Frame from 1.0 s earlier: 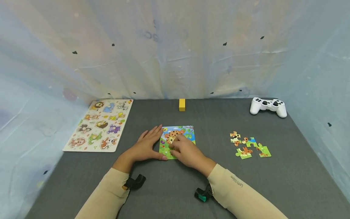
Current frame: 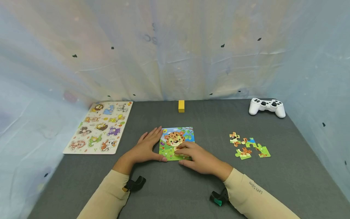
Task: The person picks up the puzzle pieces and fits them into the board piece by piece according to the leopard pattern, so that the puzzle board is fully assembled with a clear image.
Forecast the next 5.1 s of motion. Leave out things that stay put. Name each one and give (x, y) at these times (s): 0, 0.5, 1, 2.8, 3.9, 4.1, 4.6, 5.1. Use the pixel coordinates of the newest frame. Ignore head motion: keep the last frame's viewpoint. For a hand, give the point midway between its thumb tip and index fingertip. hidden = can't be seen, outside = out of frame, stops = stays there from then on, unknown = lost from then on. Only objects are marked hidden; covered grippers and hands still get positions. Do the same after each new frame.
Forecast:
leopard face puzzle piece: (235, 139) (235, 139) (235, 139) (234, 133) (193, 152) (186, 147) (178, 144) (176, 144)
right hand: (174, 158) (205, 141) (234, 121) (231, 132) (191, 148) (185, 143) (177, 138) (173, 148)

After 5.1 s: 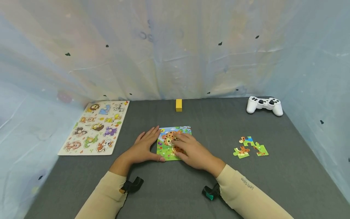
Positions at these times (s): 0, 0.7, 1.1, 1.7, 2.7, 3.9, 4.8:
blue and green puzzle piece: (247, 141) (247, 141) (247, 141) (247, 141) (247, 141) (233, 139) (189, 141)
right hand: (171, 148) (168, 154) (188, 147) (245, 129) (248, 139) (235, 137) (192, 140)

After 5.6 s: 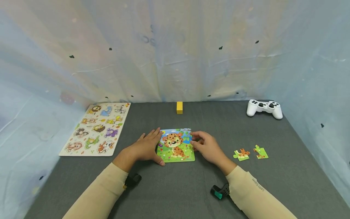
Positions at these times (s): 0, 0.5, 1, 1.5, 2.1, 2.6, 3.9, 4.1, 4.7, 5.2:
leopard body puzzle piece: (242, 155) (242, 155) (242, 155) (242, 155) (242, 155) (242, 155) (238, 154) (230, 155) (200, 158) (181, 151)
right hand: (188, 139) (179, 153) (186, 150) (214, 147) (256, 132) (265, 131) (232, 151) (225, 151) (200, 156) (184, 150)

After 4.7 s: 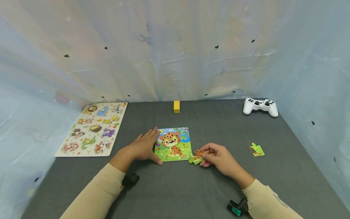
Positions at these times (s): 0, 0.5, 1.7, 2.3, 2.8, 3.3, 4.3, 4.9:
leopard body puzzle piece: (197, 157) (179, 150) (174, 153) stops
right hand: (197, 155) (182, 149) (168, 164) (182, 159) (226, 140) (269, 130) (254, 150) (258, 150)

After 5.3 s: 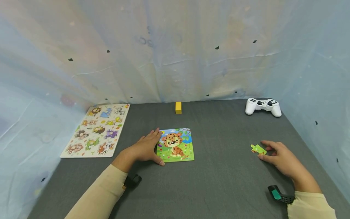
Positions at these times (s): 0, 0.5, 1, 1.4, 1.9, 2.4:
green corner puzzle piece: (259, 150) (256, 152) (242, 146) (212, 151) (188, 151) hidden
right hand: (258, 150) (255, 152) (241, 145) (212, 151) (188, 149) unknown

